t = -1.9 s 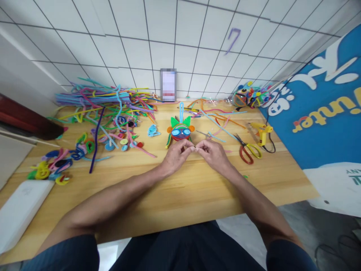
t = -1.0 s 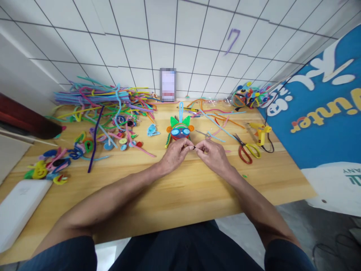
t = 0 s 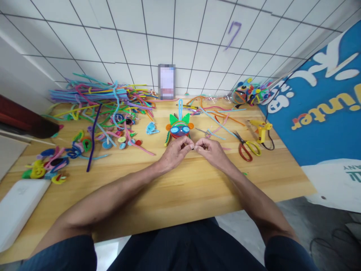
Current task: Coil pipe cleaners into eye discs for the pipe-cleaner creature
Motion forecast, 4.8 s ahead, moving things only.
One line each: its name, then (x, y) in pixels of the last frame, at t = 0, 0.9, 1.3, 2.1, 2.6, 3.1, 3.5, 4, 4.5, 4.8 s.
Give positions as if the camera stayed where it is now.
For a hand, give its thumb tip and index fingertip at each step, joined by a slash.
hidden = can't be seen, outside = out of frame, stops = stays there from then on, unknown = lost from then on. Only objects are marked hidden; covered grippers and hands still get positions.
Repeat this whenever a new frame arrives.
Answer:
right hand: (196, 148)/(197, 150) (190, 145)/(191, 147) (189, 147)/(192, 144) (191, 147)/(190, 146) (192, 147)/(192, 144) (195, 145)/(196, 147) stops

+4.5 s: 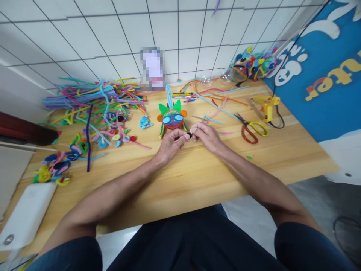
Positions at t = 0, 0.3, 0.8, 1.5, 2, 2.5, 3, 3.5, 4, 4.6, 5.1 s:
small black pipe cleaner coil: (190, 135) (190, 135) (185, 137) stops
yellow hot glue gun: (269, 103) (269, 103) (269, 103) (269, 103) (269, 103) (269, 103) (269, 103) (261, 100) (243, 106) (210, 116) (207, 122)
left hand: (192, 135)/(187, 140) (192, 135)/(187, 139) (186, 137)/(183, 139) (185, 140)/(183, 144) stops
right hand: (192, 130)/(192, 134) (191, 132)/(192, 135) (187, 136)/(187, 139) (186, 138)/(187, 135) (186, 140)/(185, 135) (187, 141)/(185, 140) (248, 119)/(252, 117) (267, 108)/(274, 107) unknown

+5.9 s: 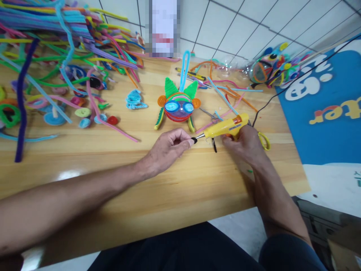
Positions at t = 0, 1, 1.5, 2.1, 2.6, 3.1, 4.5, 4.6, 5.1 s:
small black pipe cleaner coil: (195, 140) (193, 139) (196, 143) (194, 142) (194, 139) (195, 140) (197, 145) (197, 146) (200, 152)
yellow hot glue gun: (228, 126) (233, 125) (263, 120) (289, 116) stops
left hand: (193, 143)/(189, 146) (194, 142)/(187, 146) (196, 145)/(189, 149) (195, 143)/(189, 148) (194, 140)/(188, 146) (194, 142)/(190, 146) (197, 149)/(195, 151) (196, 149)/(195, 151) (195, 155)/(202, 156)

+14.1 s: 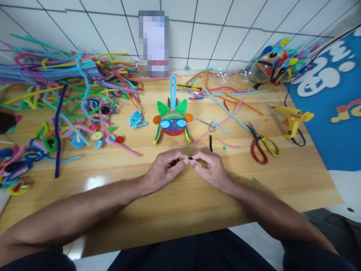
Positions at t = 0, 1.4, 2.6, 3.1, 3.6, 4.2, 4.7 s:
left hand: (188, 162)/(190, 164) (188, 165)/(191, 167) (188, 164)/(191, 167) (188, 164)/(190, 167) (188, 163)/(189, 166) (186, 158)/(182, 163) (186, 161)/(185, 165)
right hand: (193, 160)/(194, 166) (196, 162)/(193, 169) (195, 162)/(195, 167) (194, 162)/(194, 167) (193, 162)/(195, 167) (219, 141)/(220, 145) (234, 140)/(233, 143)

